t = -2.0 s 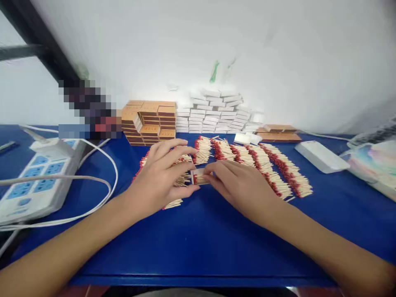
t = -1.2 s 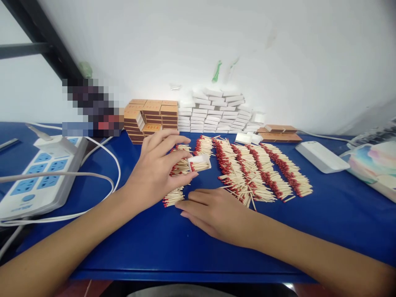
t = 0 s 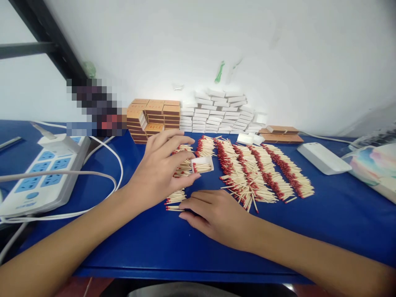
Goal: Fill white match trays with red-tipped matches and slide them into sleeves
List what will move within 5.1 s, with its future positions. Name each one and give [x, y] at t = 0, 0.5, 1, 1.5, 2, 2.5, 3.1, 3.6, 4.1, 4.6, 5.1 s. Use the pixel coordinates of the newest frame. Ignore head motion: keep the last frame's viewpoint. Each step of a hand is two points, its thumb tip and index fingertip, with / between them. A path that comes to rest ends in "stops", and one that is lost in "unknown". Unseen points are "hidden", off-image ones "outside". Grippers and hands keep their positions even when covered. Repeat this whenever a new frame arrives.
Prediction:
white match tray: [203, 165] [203, 166] [202, 168] [204, 174] [205, 175] [207, 179] [202, 169] [203, 171] stops
small bunch of red-tipped matches: [174, 210] [174, 213] [180, 218] [205, 174] hidden hidden hidden hidden hidden hidden hidden
small bunch of red-tipped matches: hidden hidden hidden [177, 214] [177, 214] [177, 214] [177, 214] [176, 216] [176, 219] [205, 174] hidden
left hand: [197, 171]/[197, 160] [197, 173]/[197, 161] [196, 173]/[197, 161] [201, 179]/[201, 168] [201, 181]/[201, 168] [203, 186]/[202, 175] [196, 176]/[195, 163] [197, 178]/[196, 164] stops
right hand: [183, 215]/[184, 213] [185, 216]/[183, 217] [193, 214]/[193, 215] [216, 173]/[217, 174] [214, 178]/[213, 177] [211, 181]/[211, 179] [187, 219]/[186, 214] [184, 217]/[182, 212] [184, 215]/[187, 216] [215, 171]/[216, 173] [211, 178]/[222, 185]

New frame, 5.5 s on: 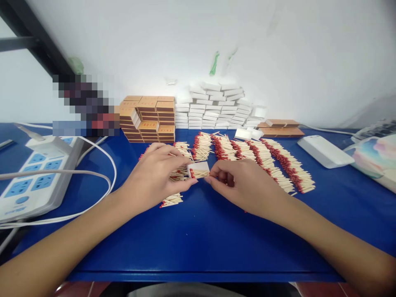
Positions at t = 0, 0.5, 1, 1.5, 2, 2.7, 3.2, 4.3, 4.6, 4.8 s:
white match tray: [199, 171] [197, 169] [204, 178] [201, 170] [201, 169] [201, 171] [201, 176] [199, 169] [191, 158] [195, 160]
left hand: [195, 178]/[191, 165] [194, 178]/[191, 163] [198, 185]/[196, 175] [194, 179]/[192, 164] [195, 177]/[193, 162] [196, 178]/[193, 164] [198, 183]/[197, 170] [194, 177]/[192, 163] [187, 165]/[183, 152] [188, 167]/[185, 156]
right hand: [209, 178]/[216, 183] [212, 174]/[212, 174] [205, 178]/[204, 179] [222, 169]/[222, 175] [222, 167]/[215, 171] [214, 160]/[214, 163] [208, 175]/[208, 176] [214, 166]/[211, 170] [183, 208]/[180, 205] [179, 208]/[179, 206]

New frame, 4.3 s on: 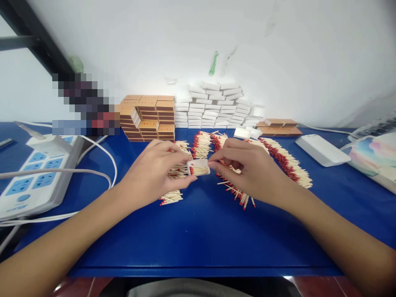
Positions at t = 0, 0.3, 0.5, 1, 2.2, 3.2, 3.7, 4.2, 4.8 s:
white match tray: [199, 167] [191, 157] [194, 159] [194, 160] [193, 161] [202, 169] [190, 148] stops
small bunch of red-tipped matches: hidden hidden [170, 204] [172, 206] [207, 162] [202, 169] hidden hidden hidden
left hand: [193, 175]/[192, 161] [187, 163]/[183, 151] [188, 166]/[185, 155] [188, 167]/[185, 154] [188, 167]/[186, 156] [196, 177]/[194, 165] [187, 156]/[181, 146] stops
right hand: [213, 164]/[211, 168] [183, 205]/[180, 203] [179, 205]/[179, 204] [183, 206]/[184, 207] [222, 157]/[221, 158] [213, 164]/[213, 166] [205, 175]/[197, 174] [193, 174]/[206, 177] [198, 182]/[200, 186]

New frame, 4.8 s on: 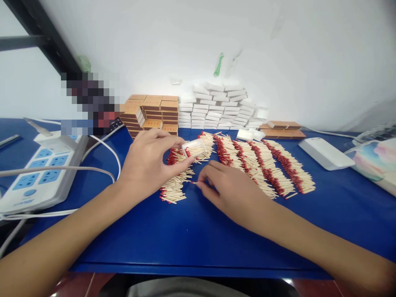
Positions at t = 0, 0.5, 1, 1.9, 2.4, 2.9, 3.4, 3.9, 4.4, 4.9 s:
white match tray: [194, 148] [193, 148] [194, 149] [194, 151] [195, 152] [203, 166] [200, 157] [198, 158] [197, 162] [203, 167]
small bunch of red-tipped matches: [196, 183] [168, 206] [169, 207] [172, 211] [175, 211] [203, 165] hidden hidden hidden hidden
small bunch of red-tipped matches: hidden hidden hidden hidden hidden hidden hidden [176, 206] [194, 181] [203, 166]
left hand: [189, 156]/[183, 145] [187, 155]/[183, 145] [188, 156]/[185, 146] [190, 158]/[185, 147] [190, 160]/[185, 148] [196, 173]/[195, 159] [193, 164]/[190, 149] [192, 165]/[188, 150] [192, 169]/[190, 156] [198, 176]/[197, 160]
right hand: [201, 182]/[202, 185] [170, 206]/[176, 204] [170, 206]/[176, 204] [177, 209]/[181, 209] [179, 208]/[186, 208] [212, 161]/[212, 163] [191, 195]/[192, 195] [185, 203]/[186, 203] [205, 179]/[205, 179] [208, 168]/[209, 166]

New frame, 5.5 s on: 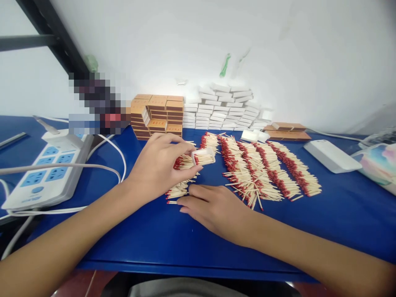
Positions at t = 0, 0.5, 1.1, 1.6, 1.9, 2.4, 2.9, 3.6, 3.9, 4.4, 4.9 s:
white match tray: [204, 158] [202, 162] [205, 163] [202, 155] [202, 155] [202, 156] [202, 158] [207, 167] [209, 168] [204, 158] [204, 158]
small bunch of red-tipped matches: [174, 202] [186, 202] [206, 169] hidden hidden hidden hidden hidden hidden hidden hidden
small bunch of red-tipped matches: hidden hidden hidden hidden [174, 202] [175, 208] [179, 213] [208, 164] hidden hidden hidden
left hand: [199, 164]/[195, 150] [197, 167]/[194, 155] [200, 170]/[198, 156] [197, 162]/[192, 150] [197, 163]/[192, 149] [197, 164]/[193, 150] [197, 165]/[194, 153] [203, 176]/[201, 160] [203, 176]/[201, 161] [197, 165]/[194, 154] [199, 165]/[195, 150]
right hand: [184, 207]/[182, 205] [192, 197]/[195, 197] [212, 173]/[208, 172] [185, 209]/[182, 204] [185, 211]/[180, 207] [183, 207]/[182, 207] [184, 211]/[189, 210] [219, 163]/[220, 165] [217, 167]/[215, 165] [188, 207]/[183, 202] [187, 209]/[182, 203]

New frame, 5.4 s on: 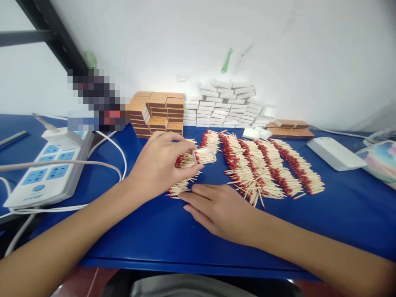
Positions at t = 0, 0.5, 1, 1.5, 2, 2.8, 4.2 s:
small bunch of red-tipped matches: hidden [177, 199] [180, 210] [209, 160] hidden hidden hidden
right hand: [188, 207]/[189, 205] [188, 206]/[187, 204] [187, 206]/[190, 207] [221, 158]/[222, 159] [211, 174]/[207, 172] [189, 195]/[192, 197] [189, 209]/[192, 210]

